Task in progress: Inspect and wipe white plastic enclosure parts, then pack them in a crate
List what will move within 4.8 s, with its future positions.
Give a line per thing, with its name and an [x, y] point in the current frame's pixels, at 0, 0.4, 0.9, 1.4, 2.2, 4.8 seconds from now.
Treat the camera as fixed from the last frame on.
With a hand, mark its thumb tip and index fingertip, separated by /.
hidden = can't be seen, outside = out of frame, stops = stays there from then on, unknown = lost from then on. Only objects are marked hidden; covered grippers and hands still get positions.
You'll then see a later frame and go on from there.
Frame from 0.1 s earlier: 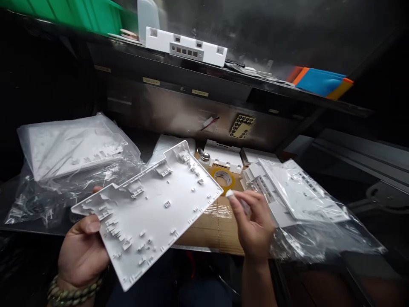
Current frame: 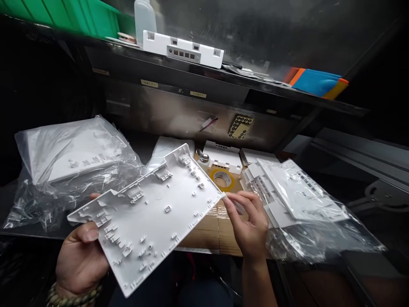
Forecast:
white plastic enclosure cover: [150, 217] [164, 223] [164, 227] [173, 214] [157, 246] hidden
small white wipe: [233, 202] [240, 198] [164, 202] [156, 205] [219, 178] [221, 182]
left hand: [96, 230]/[112, 192] [121, 219]/[130, 190] [158, 211]/[164, 197] [150, 215]/[154, 199] [101, 241]/[74, 231] unknown
right hand: [229, 202]/[228, 196] [235, 198]/[237, 192] [159, 215]/[153, 206] [168, 211]/[162, 203] [222, 174]/[222, 174] unknown

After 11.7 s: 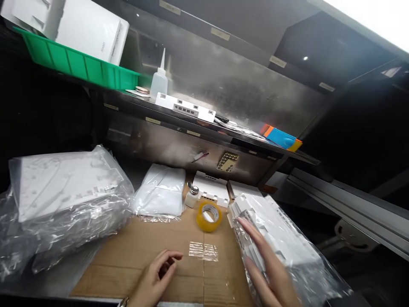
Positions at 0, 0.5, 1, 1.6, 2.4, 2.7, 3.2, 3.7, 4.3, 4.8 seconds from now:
white plastic enclosure cover: [212, 188] [215, 180] [219, 171] [166, 240] [158, 266] [166, 262] [179, 261] [174, 247] [172, 253] [171, 259]

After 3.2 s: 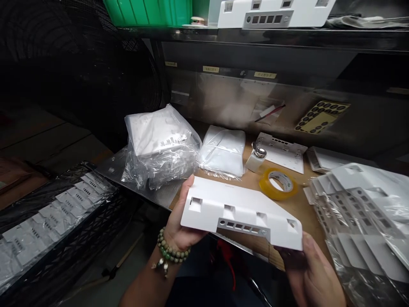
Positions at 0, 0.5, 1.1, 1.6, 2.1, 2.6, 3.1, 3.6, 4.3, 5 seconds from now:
white plastic enclosure cover: [242, 215] [238, 202] [237, 206] [234, 210] [233, 208] [229, 211] [233, 214] [229, 213] [232, 214] [225, 217]
left hand: [196, 177]/[222, 181] [174, 182]/[206, 181] [167, 191]/[198, 182] unknown
right hand: [301, 233]/[287, 222] [305, 244]/[292, 227] [305, 250]/[292, 235] [303, 257]/[288, 239] [295, 243]/[309, 218] [292, 209]/[323, 187] [333, 223]/[332, 214] [318, 225]/[318, 196] [309, 212]/[319, 190] [308, 223]/[294, 205]

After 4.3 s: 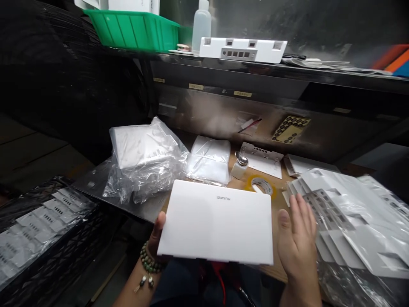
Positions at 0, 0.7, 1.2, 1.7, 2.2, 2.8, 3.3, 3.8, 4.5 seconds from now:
white plastic enclosure cover: [217, 222] [214, 225] [211, 231] [211, 223] [215, 221] [212, 223] [213, 222] [216, 220] [228, 214]
left hand: [163, 210]/[193, 206] [149, 207]/[180, 201] unknown
right hand: [283, 214]/[290, 194] [282, 224]/[272, 209] [283, 234]/[278, 216] [274, 234]/[265, 216] [272, 238]/[260, 220] [271, 241]/[261, 222] [268, 239]/[260, 222] [266, 236]/[262, 220] [266, 241]/[267, 230]

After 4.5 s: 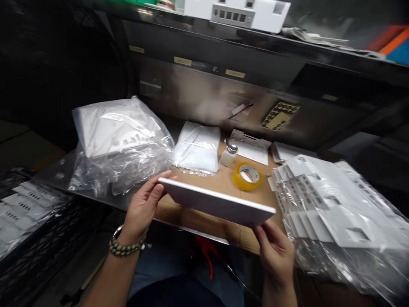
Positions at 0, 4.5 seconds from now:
white plastic enclosure cover: [216, 203] [394, 222]
white plastic enclosure cover: [250, 147] [187, 195]
left hand: [163, 184]/[168, 176] [144, 179]/[167, 178]
right hand: [252, 225]/[252, 216] [244, 222]/[274, 207]

